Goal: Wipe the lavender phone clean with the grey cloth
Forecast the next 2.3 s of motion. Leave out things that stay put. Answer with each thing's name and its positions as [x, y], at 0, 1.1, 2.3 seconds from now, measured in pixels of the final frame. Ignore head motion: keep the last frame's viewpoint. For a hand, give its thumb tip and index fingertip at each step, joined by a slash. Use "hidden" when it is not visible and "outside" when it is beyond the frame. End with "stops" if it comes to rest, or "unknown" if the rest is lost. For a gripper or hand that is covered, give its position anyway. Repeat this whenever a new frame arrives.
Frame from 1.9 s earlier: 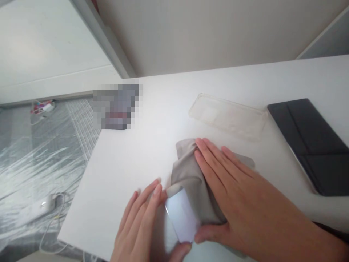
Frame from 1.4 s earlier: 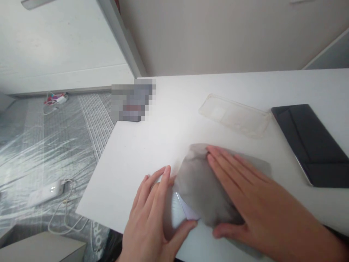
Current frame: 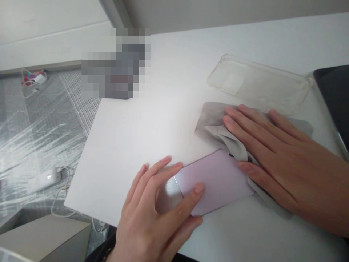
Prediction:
lavender phone: [217, 181] [222, 189] [206, 190]
grey cloth: [248, 149] [206, 168] [216, 156]
left hand: [185, 206]/[199, 191] [193, 209]/[173, 160] [185, 204]/[157, 162]
right hand: [238, 163]/[222, 120] [171, 232]/[174, 154] [207, 182]/[211, 118]

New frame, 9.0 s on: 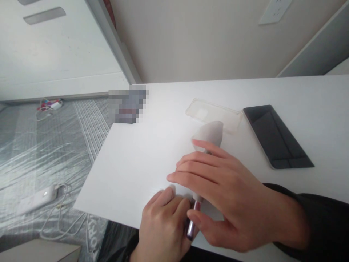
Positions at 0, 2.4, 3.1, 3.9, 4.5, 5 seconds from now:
grey cloth: [207, 156] [190, 209] [200, 171] [204, 167] [198, 185] [198, 177]
left hand: [187, 205]/[189, 222] [179, 212]/[186, 220] [189, 203]/[187, 224] [190, 201]/[188, 221] [179, 206]/[187, 224] [188, 203]/[190, 221]
right hand: [188, 197]/[174, 184] [167, 256]/[155, 213] [188, 177]/[184, 176] [190, 163]/[188, 166] [171, 212]/[171, 195] [176, 181]/[183, 176]

